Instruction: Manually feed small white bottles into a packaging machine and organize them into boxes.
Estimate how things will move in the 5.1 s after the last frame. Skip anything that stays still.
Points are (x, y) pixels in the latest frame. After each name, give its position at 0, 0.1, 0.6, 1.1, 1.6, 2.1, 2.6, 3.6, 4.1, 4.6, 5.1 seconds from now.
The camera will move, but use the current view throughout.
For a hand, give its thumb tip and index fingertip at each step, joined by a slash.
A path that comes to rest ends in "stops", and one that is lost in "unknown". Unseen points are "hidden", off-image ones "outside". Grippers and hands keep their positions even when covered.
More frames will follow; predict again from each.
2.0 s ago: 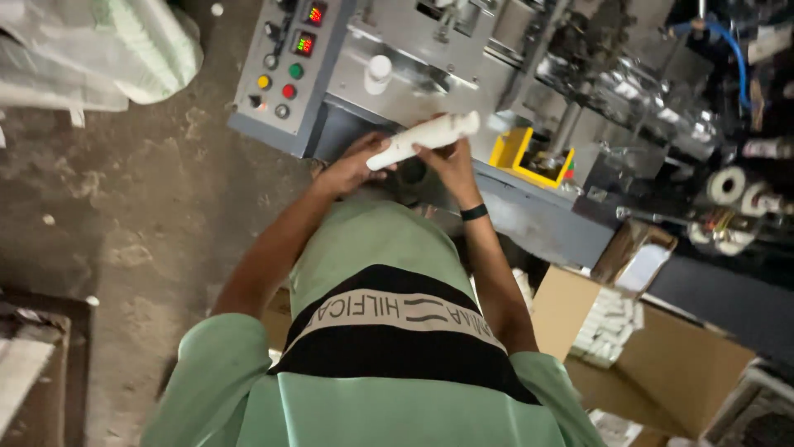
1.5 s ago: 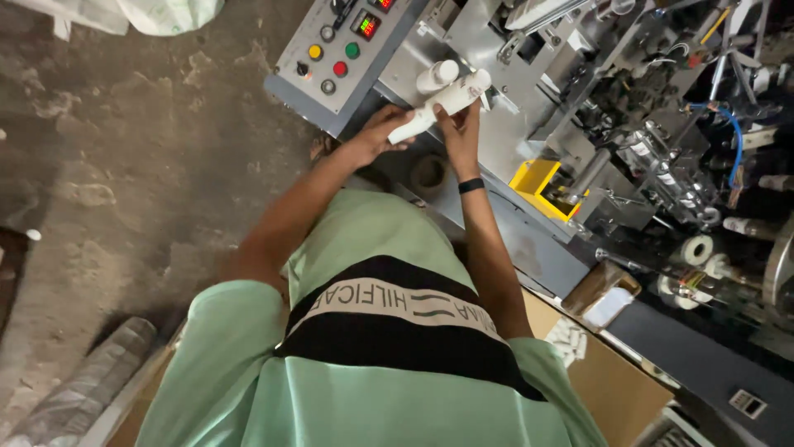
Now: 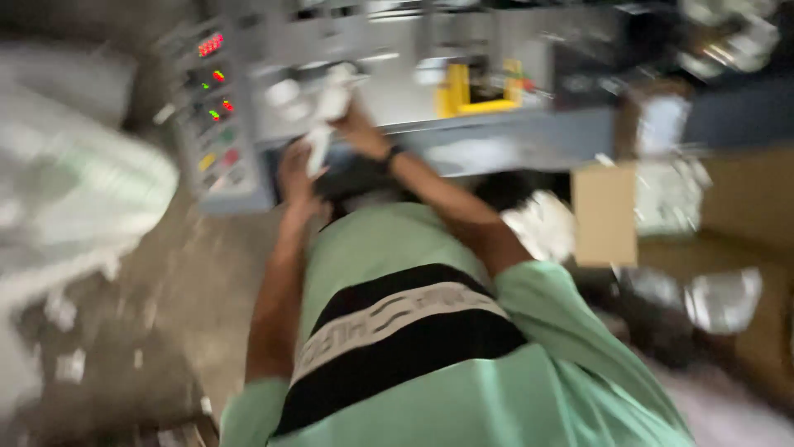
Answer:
tall white paper cup stack: (335, 97) (338, 91) (359, 79) (337, 72) (319, 68) stops
white paper cup stack: hidden hidden (335, 146) (317, 150) (331, 143) (462, 139) (451, 122) stops
clear plastic sleeve: hidden hidden hidden hidden hidden hidden hidden (667, 123) (574, 96) (535, 96) (433, 93)
left hand: (309, 146)/(306, 139) (306, 138)/(312, 132) (320, 133)/(324, 124) (309, 145)/(306, 144) (307, 133)/(335, 135) (374, 155)/(369, 160) (426, 150)/(418, 155) (468, 146)/(455, 152) (568, 118)/(571, 94) (489, 118)/(482, 118) (420, 85)/(410, 96)
right hand: (324, 119)/(329, 91) (326, 114)/(335, 82) (343, 116)/(360, 71) (330, 90)/(336, 54) (344, 133)/(347, 102) (448, 142)/(464, 127) (528, 111)/(525, 105) (659, 128)/(660, 126) (582, 97)/(584, 91) (574, 72)/(570, 66) (453, 96)/(458, 76)

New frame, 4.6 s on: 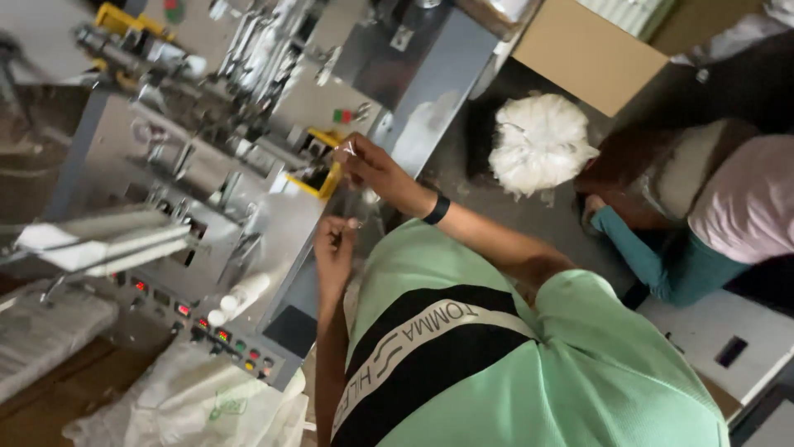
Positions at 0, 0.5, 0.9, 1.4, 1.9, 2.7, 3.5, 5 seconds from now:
tall white paper cup stack: (247, 293) (247, 293) (247, 293) (247, 293) (247, 293) (286, 292) (391, 219) outside
clear plastic sleeve: (352, 189) (280, 287) (273, 306) (231, 287) (286, 308) (288, 295) (387, 217) outside
left hand: (349, 225)/(347, 228) (272, 286)/(278, 292) (269, 299)/(278, 302) (255, 313)/(258, 322) (307, 297)/(309, 297) (308, 307)/(291, 300) (360, 201)/(360, 214) (330, 182)/(325, 159)
right hand: (344, 164)/(340, 160) (284, 287)/(276, 270) (262, 303)/(260, 292) (259, 317)/(251, 308) (307, 317)/(308, 305) (298, 312)/(300, 308) (375, 229)/(355, 186) (361, 98)/(329, 23)

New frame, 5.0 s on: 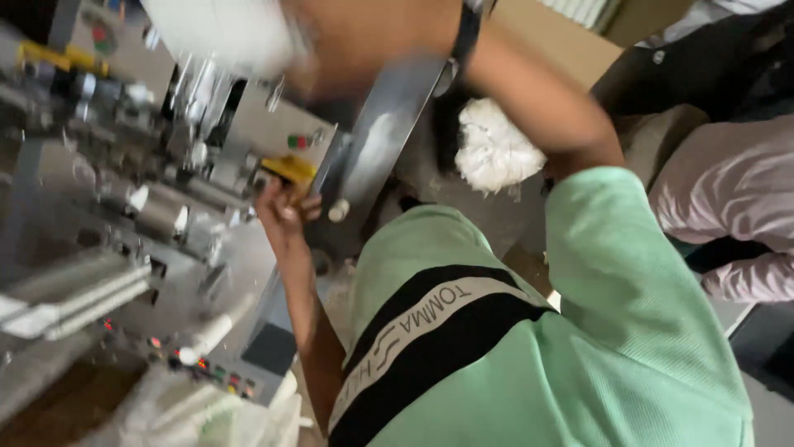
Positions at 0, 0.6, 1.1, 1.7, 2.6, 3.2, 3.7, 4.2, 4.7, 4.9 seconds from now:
white paper cup stack: (339, 210) (339, 206) (340, 229) (259, 298) (214, 326) stops
short white paper cup stack: hidden hidden hidden hidden (263, 334) (358, 199) (348, 192) stops
clear plastic sleeve: hidden hidden hidden hidden hidden hidden hidden outside (442, 60) (393, 125)
left hand: (285, 211)/(278, 185) (301, 265)/(315, 255) (314, 309)/(320, 308) (257, 343)/(269, 322) (251, 345)/(265, 321) (348, 288)/(354, 283) (367, 259)/(364, 267) (371, 236)/(374, 248) (373, 227)/(367, 230) (370, 199)/(346, 178)
right hand: (299, 139)/(251, 66) (327, 238)/(321, 217) (334, 251)/(323, 234) (257, 346)/(238, 333) (244, 345)/(218, 330) (362, 204)/(350, 190) (423, 49)/(439, 32) outside (453, 69)/(456, 59) (390, 170)/(392, 158)

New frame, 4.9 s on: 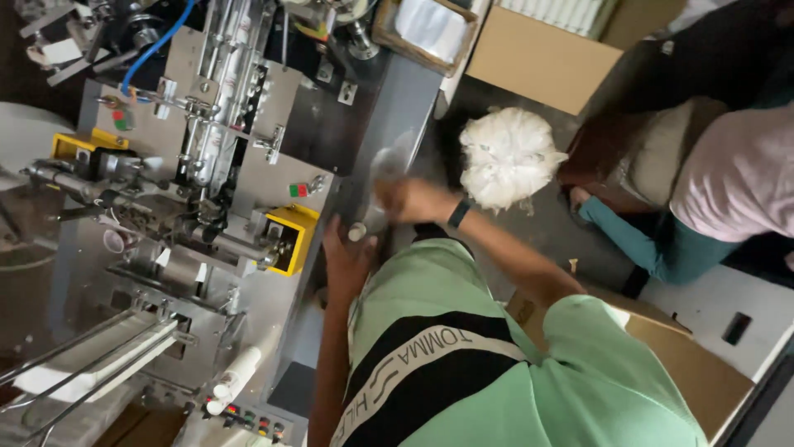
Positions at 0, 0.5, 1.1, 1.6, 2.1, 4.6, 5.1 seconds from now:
white paper cup stack: (239, 371) (239, 371) (239, 371) (239, 371) (237, 355) hidden hidden
short white paper cup stack: (357, 232) (357, 232) (357, 232) (357, 232) hidden (348, 247) (322, 255)
clear plastic sleeve: (386, 171) (307, 296) (212, 362) (274, 359) (200, 362) hidden hidden
left hand: (370, 242)/(346, 226) (297, 302)/(301, 304) (246, 383)/(241, 391) (295, 378)/(298, 373) (260, 369)/(254, 366) (356, 269)/(347, 257) (294, 274)/(309, 248)
right hand: (387, 212)/(388, 201) (315, 298)/(305, 270) (267, 374)/(249, 368) (300, 382)/(298, 375) (235, 347)/(235, 342) unknown

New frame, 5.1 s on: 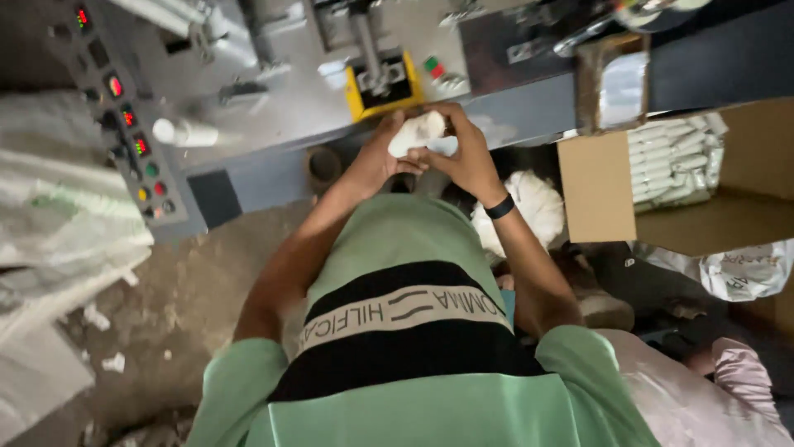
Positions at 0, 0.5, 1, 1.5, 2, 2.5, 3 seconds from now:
tall white paper cup stack: (185, 133) (185, 133) (185, 133) (187, 132) (230, 128) (257, 120) (257, 120)
short white paper cup stack: (417, 134) (416, 143) (398, 147) (382, 147) (390, 153) stops
left hand: (401, 122)/(419, 118) (337, 167)/(344, 176) (286, 180)/(289, 184) (206, 142)/(159, 140) (245, 142)/(203, 120) outside (252, 236)/(250, 238)
right hand: (411, 162)/(417, 120) (405, 147)/(417, 129) (386, 155)/(394, 132) (386, 165)/(384, 146) (427, 185)/(439, 178) (476, 203)/(478, 198) (440, 192)/(439, 182)

